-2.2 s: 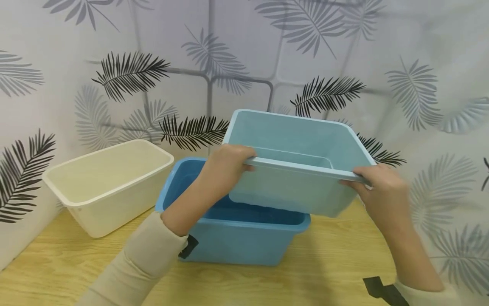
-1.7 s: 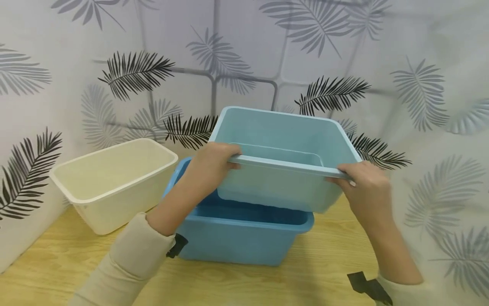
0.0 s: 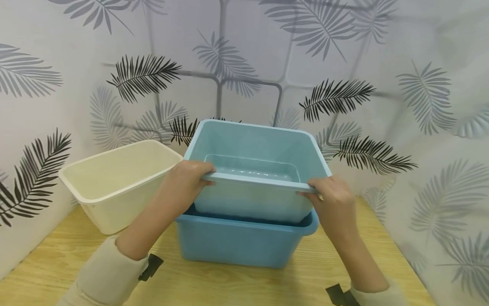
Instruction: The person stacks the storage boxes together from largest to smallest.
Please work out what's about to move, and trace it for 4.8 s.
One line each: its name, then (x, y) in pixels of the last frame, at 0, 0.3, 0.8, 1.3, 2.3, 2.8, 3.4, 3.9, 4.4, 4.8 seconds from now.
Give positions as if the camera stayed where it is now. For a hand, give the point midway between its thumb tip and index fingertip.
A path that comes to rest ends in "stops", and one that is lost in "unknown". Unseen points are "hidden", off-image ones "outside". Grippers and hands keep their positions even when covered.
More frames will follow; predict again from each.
light blue plastic storage box: (256, 172) (254, 174) (252, 177) (250, 179) (246, 184) (246, 186) (245, 189) stops
left hand: (218, 179) (217, 181) (215, 186) (214, 191) (213, 199) (212, 202) (212, 206) (212, 209) (213, 213) (212, 214)
right hand: (300, 186) (298, 188) (294, 194) (293, 198) (288, 206) (287, 209) (287, 210) (283, 213) (281, 217) (281, 218)

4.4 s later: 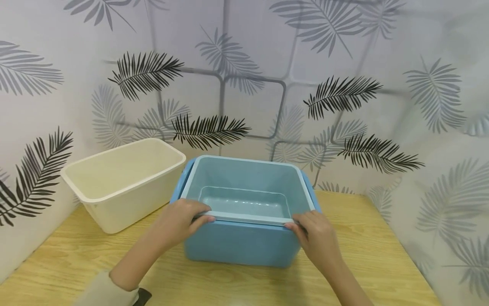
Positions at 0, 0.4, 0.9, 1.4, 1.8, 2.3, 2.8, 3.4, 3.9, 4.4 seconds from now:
left hand: (216, 213) (216, 214) (217, 213) (209, 203) (183, 200) (148, 196) (134, 195) (132, 197) (131, 199) (128, 203)
right hand: (286, 218) (286, 218) (286, 217) (277, 213) (249, 212) (220, 208) (179, 205) (149, 207) (147, 205) (151, 204)

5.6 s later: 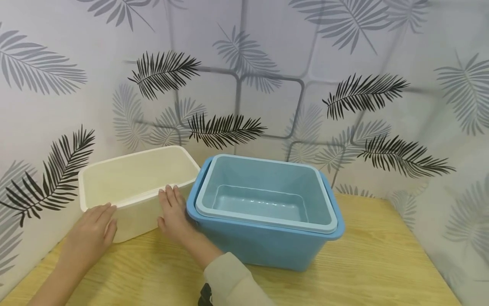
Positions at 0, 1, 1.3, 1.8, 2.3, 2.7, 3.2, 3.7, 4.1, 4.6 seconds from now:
cream plastic storage box: (138, 190) (136, 191) (135, 192) (134, 195) (134, 196) (134, 196) (133, 199) (130, 204) (125, 206) (118, 204)
left hand: (128, 208) (129, 206) (127, 206) (123, 205) (119, 205) (122, 209) (117, 213) (110, 217) (101, 220) (94, 216)
right hand: (169, 200) (170, 201) (169, 204) (169, 205) (169, 207) (172, 203) (173, 207) (175, 212) (171, 214) (169, 209)

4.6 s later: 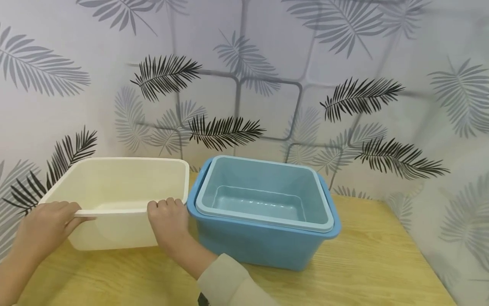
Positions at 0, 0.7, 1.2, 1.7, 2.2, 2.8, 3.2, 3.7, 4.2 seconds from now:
cream plastic storage box: (120, 202) (121, 184) (124, 175) (124, 161) (122, 152) (138, 145) (153, 145) (173, 147) (190, 146)
left hand: (96, 214) (96, 196) (97, 184) (94, 171) (89, 160) (104, 154) (118, 153) (142, 154) (160, 153)
right hand: (169, 208) (173, 189) (170, 180) (172, 169) (172, 158) (187, 152) (200, 151) (217, 152) (232, 154)

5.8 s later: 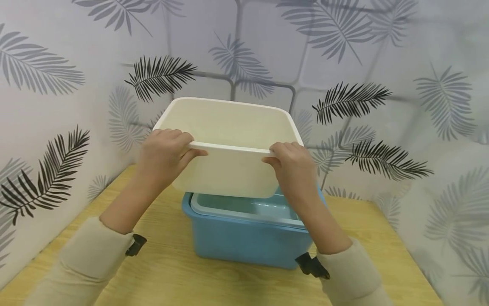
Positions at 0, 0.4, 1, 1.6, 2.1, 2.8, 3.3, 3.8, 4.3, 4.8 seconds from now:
cream plastic storage box: (227, 148) (240, 148) (252, 153) (258, 158) (260, 163) (261, 170) (262, 174) (260, 177) (259, 181) (259, 184)
left hand: (201, 154) (212, 153) (225, 156) (233, 159) (234, 166) (235, 173) (237, 179) (236, 184) (236, 189) (235, 193)
right hand: (265, 157) (277, 158) (289, 162) (296, 167) (297, 173) (296, 180) (296, 185) (294, 190) (293, 195) (291, 199)

